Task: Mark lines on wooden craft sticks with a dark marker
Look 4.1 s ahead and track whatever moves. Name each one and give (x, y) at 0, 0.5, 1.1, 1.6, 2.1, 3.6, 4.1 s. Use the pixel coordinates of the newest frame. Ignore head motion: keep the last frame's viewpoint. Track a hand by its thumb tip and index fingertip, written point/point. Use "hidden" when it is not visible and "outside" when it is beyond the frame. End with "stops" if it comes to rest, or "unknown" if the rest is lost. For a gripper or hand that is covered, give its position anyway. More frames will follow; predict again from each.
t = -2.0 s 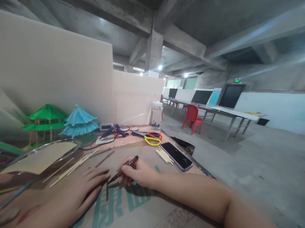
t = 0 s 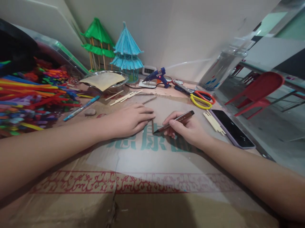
dark brown marker: (174, 122) (172, 119) (173, 116) (172, 117) (173, 119) (170, 111) (171, 112)
left hand: (148, 122)/(156, 117) (148, 121)/(154, 118) (152, 136)/(155, 113) (151, 134)/(155, 117) (152, 135)/(154, 119) (150, 127)/(150, 128) (150, 127)/(150, 129)
right hand: (165, 121)/(164, 125) (164, 117)/(162, 121) (166, 115)/(162, 116) (165, 116)/(162, 118) (167, 117)/(163, 121) (167, 110)/(163, 109) (167, 110)/(163, 111)

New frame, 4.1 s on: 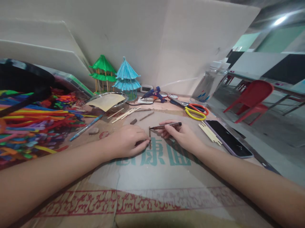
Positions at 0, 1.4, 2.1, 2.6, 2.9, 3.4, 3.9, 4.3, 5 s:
brown-colored wooden stick: (150, 137) (150, 138) (150, 137) (150, 137) (151, 137) (150, 137) (150, 137) (149, 126) (146, 118)
left hand: (149, 142)/(148, 143) (149, 142)/(148, 143) (149, 146)/(149, 145) (149, 145)/(149, 146) (149, 145)/(149, 146) (150, 145)/(149, 146) (149, 145)/(149, 145) (148, 136)/(148, 137) (122, 119)/(115, 124)
right hand: (163, 125)/(160, 126) (163, 126)/(161, 128) (163, 126)/(160, 127) (163, 124)/(160, 125) (163, 124)/(159, 123) (163, 125)/(160, 126) (163, 125)/(160, 127) (168, 120)/(164, 121) (168, 121)/(164, 122)

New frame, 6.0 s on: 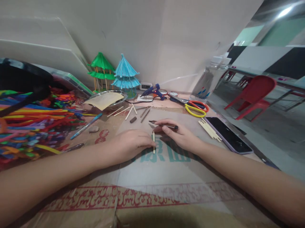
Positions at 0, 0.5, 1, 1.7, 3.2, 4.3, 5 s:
dark brown marker: (163, 124) (168, 121) (170, 123) (170, 123) (170, 125) stops
right hand: (162, 127)/(155, 125) (165, 120)/(161, 120) (167, 121)/(165, 124) (166, 120)/(164, 123) (164, 123)/(165, 126) stops

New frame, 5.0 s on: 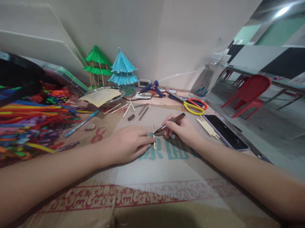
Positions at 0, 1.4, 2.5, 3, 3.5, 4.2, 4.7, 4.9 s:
dark brown marker: (169, 124) (170, 127) (169, 126) (169, 126) (167, 124) (168, 124) (167, 131) (168, 127)
left hand: (151, 145)/(155, 142) (151, 144)/(157, 131) (154, 149)/(154, 133) (154, 148)/(153, 127) (155, 148)/(154, 131) (142, 135)/(153, 133) stops
right hand: (163, 122)/(164, 125) (163, 126)/(164, 129) (163, 124)/(164, 127) (162, 125)/(163, 127) (160, 123)/(162, 126) (161, 124)/(162, 126) (159, 130)/(161, 133) (160, 126)/(162, 129)

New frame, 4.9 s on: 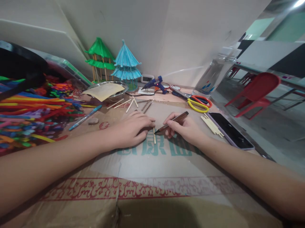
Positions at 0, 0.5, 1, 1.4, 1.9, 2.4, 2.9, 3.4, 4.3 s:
dark brown marker: (172, 124) (171, 129) (172, 120) (171, 124) (171, 123) (171, 124) (171, 129) (170, 130) (171, 122)
right hand: (164, 122)/(166, 125) (163, 129)/(165, 132) (164, 118)/(166, 122) (163, 123)/(165, 126) (163, 122)/(165, 125) (164, 124)/(165, 126) (163, 128)/(165, 131) (163, 130)/(165, 132) (163, 121)/(165, 125)

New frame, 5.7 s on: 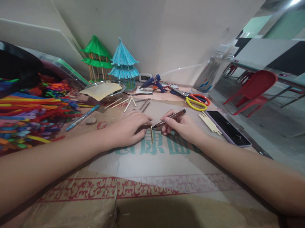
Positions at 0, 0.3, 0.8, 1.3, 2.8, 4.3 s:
left hand: (145, 130)/(152, 129) (145, 130)/(153, 122) (152, 137)/(153, 121) (152, 139)/(148, 139) stops

